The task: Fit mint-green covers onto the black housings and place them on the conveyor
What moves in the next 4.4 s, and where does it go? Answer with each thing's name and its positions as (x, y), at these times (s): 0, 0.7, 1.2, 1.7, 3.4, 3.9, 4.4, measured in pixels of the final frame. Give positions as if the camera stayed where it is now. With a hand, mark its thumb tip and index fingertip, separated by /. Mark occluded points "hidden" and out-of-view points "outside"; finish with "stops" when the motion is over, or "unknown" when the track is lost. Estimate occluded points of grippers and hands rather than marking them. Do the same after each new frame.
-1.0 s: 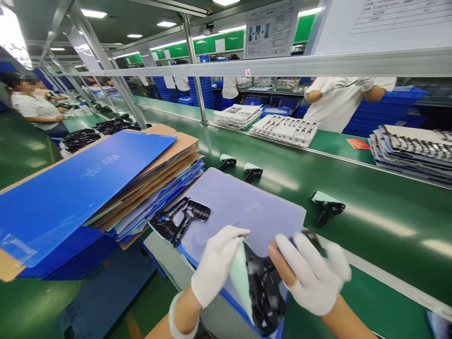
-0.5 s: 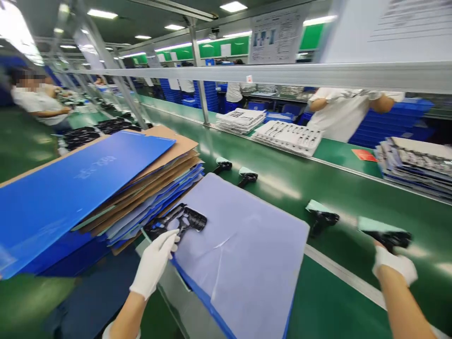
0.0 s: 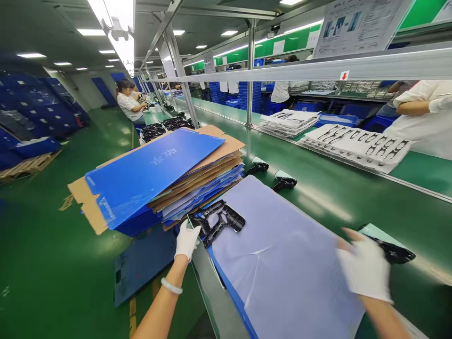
mint-green and black housing half: (198, 223) (185, 224) (242, 278) (258, 288) outside outside outside
mint-green and black housing half: (229, 219) (240, 242) (272, 263) (281, 274) (297, 296) (297, 306) (300, 312)
left hand: (197, 223)/(193, 222) (185, 222)/(189, 224) (242, 251)/(258, 247) (255, 327)/(271, 247) outside/(271, 254) outside/(279, 259) outside/(283, 262)

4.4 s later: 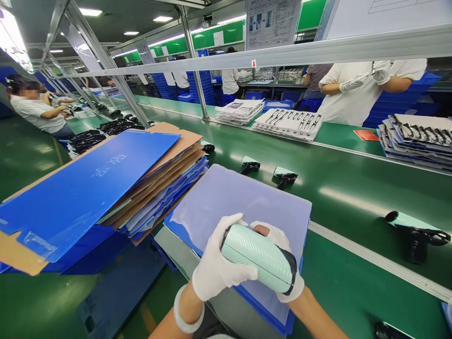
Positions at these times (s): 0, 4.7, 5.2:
mint-green and black housing half: (256, 265) (283, 180) (283, 180)
mint-green and black housing half: (261, 248) (284, 177) (284, 177)

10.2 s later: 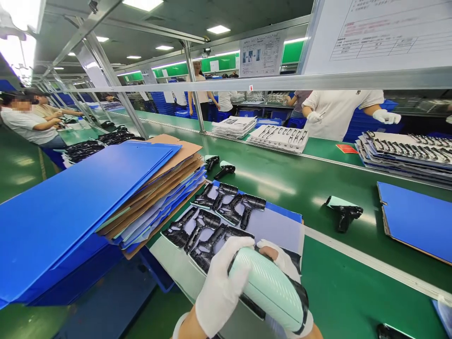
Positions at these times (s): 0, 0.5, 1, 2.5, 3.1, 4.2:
mint-green and black housing half: (266, 295) (273, 284) (270, 295) (258, 294) (262, 290) (299, 198)
mint-green and black housing half: (275, 281) (277, 268) (278, 279) (279, 287) (278, 279) (301, 195)
left hand: (253, 262)/(253, 244) (248, 263)/(255, 244) (283, 315)/(259, 243) (277, 317)/(245, 236) (256, 266)/(249, 237) unknown

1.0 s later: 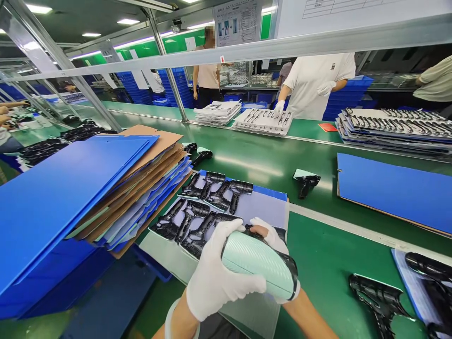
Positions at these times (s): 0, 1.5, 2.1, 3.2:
mint-green and black housing half: (257, 268) (247, 269) (251, 265) (282, 178)
mint-green and black housing half: (263, 253) (266, 261) (265, 254) (283, 175)
left hand: (265, 285)/(242, 224) (260, 287)/(229, 219) (239, 245)/(233, 220) unknown

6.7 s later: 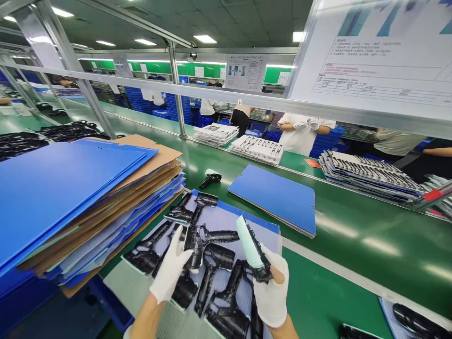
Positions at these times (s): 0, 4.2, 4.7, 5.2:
mint-green and black housing half: (199, 242) outside outside outside
mint-green and black housing half: (252, 248) outside (273, 338) (282, 333)
left hand: (194, 246)/(185, 227) outside/(233, 269) outside/(231, 264) (248, 310)/(226, 259)

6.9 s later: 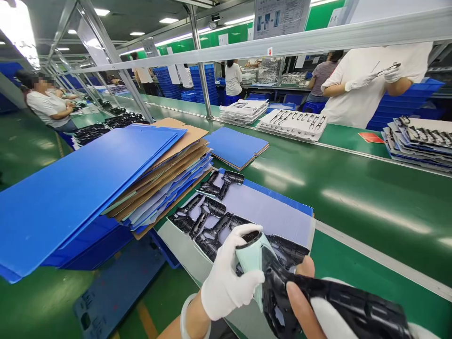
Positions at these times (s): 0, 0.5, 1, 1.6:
mint-green and black housing half: (265, 278) (320, 178) (304, 173) (304, 173)
mint-green and black housing half: (274, 270) (319, 174) (304, 171) (304, 171)
mint-green and black housing half: (184, 218) (184, 218) (184, 218) (183, 200)
left hand: (262, 268)/(254, 239) (209, 199)/(212, 197) (204, 188)/(203, 190) (179, 197)/(174, 192)
right hand: (299, 286)/(288, 284) (321, 194)/(325, 200) (288, 184)/(293, 179) (238, 194)/(235, 189)

